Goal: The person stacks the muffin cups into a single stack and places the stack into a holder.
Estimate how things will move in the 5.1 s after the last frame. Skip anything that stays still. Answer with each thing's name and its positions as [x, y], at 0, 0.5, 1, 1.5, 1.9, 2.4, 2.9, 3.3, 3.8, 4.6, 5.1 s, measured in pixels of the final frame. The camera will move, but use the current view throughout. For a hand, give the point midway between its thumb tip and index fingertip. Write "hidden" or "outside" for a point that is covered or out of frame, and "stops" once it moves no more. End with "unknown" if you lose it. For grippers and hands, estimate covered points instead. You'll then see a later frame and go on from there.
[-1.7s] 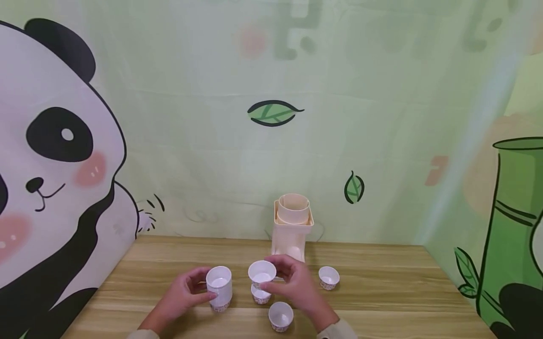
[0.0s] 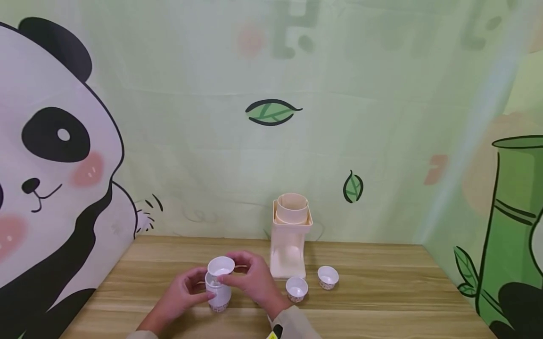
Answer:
right hand: [222, 259] [220, 259] [219, 263] [219, 265] [218, 265] [217, 267] [217, 267] [222, 263] [244, 263] [291, 261] [312, 254]

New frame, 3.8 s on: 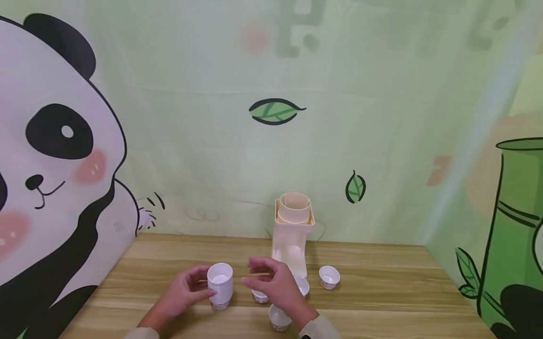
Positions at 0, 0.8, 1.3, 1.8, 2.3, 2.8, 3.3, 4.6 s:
right hand: [245, 262] [293, 261] [313, 254] [323, 259] [322, 264] [321, 266] [320, 267] [315, 260]

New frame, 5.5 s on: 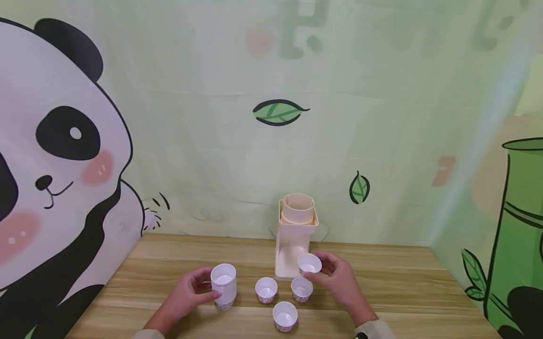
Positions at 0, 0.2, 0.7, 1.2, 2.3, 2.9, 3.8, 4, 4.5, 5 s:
white paper muffin cup: [310, 266] [304, 267] [285, 266] [269, 267] [242, 268] [230, 268] [225, 270] [225, 273] stops
right hand: [302, 256] [297, 256] [280, 256] [265, 256] [241, 257] [230, 257] [225, 258] [224, 261] stops

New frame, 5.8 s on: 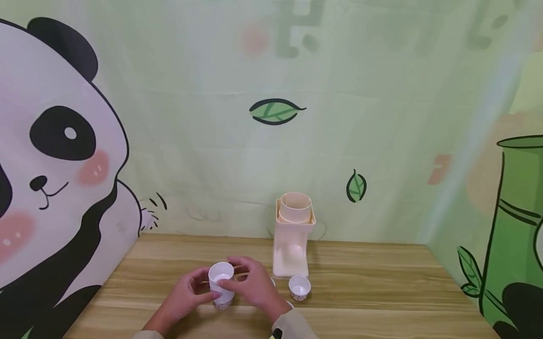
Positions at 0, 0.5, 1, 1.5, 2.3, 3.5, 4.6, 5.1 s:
white paper muffin cup: [280, 313] [280, 313] [280, 313] [280, 313] [280, 313] [280, 314] [276, 318] [268, 313]
right hand: [223, 261] [239, 258] [257, 266] [271, 278] [284, 299] [276, 301] [272, 302] [266, 299]

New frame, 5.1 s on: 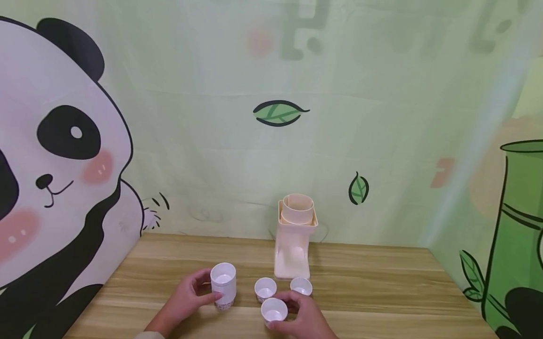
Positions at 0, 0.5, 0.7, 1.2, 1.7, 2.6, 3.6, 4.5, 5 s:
white paper muffin cup: [274, 313] [265, 305] [261, 301] [252, 291] [245, 280] [235, 267] [224, 267] [223, 274] [223, 275]
right hand: [267, 300] [260, 292] [256, 288] [249, 279] [242, 269] [233, 257] [222, 257] [222, 262] [222, 263]

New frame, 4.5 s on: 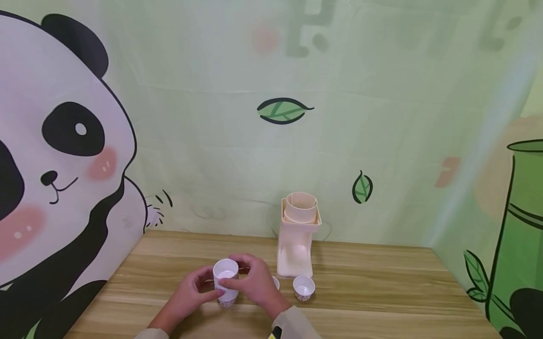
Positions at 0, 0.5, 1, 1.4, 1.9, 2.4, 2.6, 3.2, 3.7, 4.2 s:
right hand: [225, 260] [225, 261] [225, 261] [228, 257] [241, 258] [258, 264] [266, 266] [290, 271] [304, 272] [302, 275]

